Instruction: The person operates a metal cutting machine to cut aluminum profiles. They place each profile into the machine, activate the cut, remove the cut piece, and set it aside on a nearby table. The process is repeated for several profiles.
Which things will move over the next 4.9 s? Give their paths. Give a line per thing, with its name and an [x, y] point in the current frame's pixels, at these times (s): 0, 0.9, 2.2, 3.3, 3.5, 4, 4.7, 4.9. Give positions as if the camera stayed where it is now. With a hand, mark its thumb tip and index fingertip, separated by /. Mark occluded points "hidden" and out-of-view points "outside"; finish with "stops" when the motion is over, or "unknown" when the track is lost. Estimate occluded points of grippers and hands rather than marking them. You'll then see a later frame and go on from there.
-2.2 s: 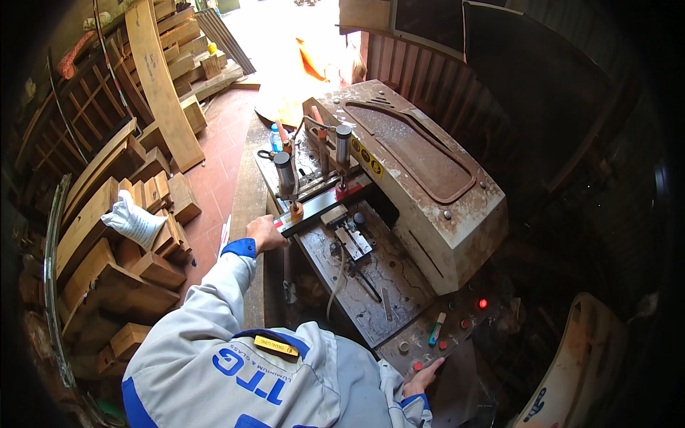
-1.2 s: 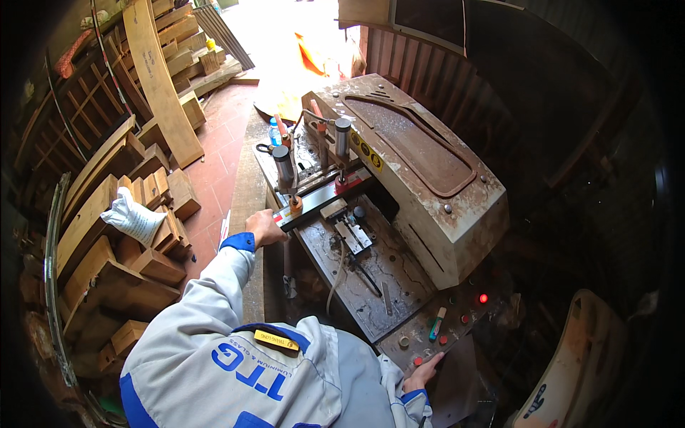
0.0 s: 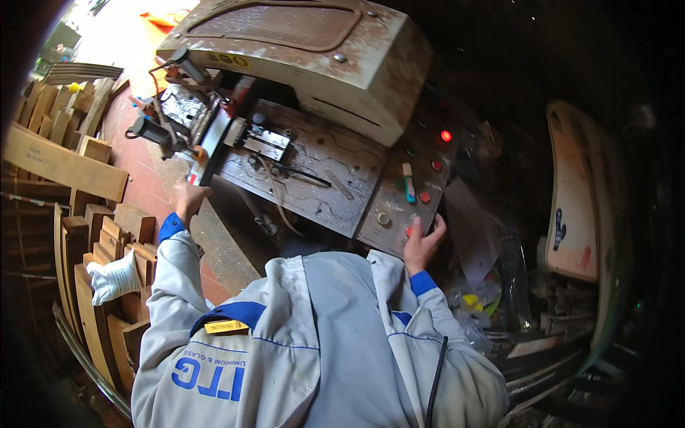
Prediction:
aluminum profile with red and white label: [215, 135] [217, 134] [213, 218] [219, 225] [210, 223] [199, 229] [226, 182] [230, 185]
left hand: [207, 190]/[193, 185] [211, 190]/[196, 186] [202, 281]/[200, 272] [210, 272]/[211, 243] [199, 257]/[191, 234] [166, 252]/[151, 234] [171, 209]/[135, 180] [216, 264]/[185, 217]
right hand: [416, 219]/[435, 216] [378, 235]/[386, 217] [319, 219]/[322, 207] [220, 214]/[238, 153] [230, 204]/[232, 158] [245, 173]/[241, 178] [214, 218]/[214, 206] [223, 206]/[223, 204]

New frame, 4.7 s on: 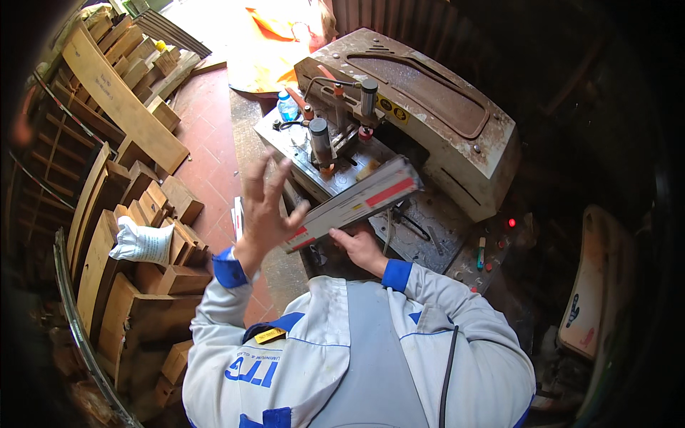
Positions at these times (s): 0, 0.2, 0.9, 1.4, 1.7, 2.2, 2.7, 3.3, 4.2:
aluminum profile with red and white label: [351, 207] [347, 209] [324, 189] [340, 169] [341, 167] [334, 168] [335, 171] [339, 175] [338, 162]
left hand: [305, 210]/[293, 169] [304, 274]/[290, 221] [290, 247]/[277, 227] [301, 206]/[302, 211] [303, 203]/[304, 209] [297, 204]/[297, 209] [297, 206]/[296, 212] [301, 209]/[301, 214] [312, 208]/[299, 193]
right hand: [329, 233]/[329, 223] [334, 225]/[331, 223] [311, 212]/[331, 200] [316, 200]/[342, 176] [316, 200]/[346, 176] [327, 217]/[339, 198] [440, 298]/[459, 278] [445, 299]/[458, 282] [452, 310]/[470, 293]

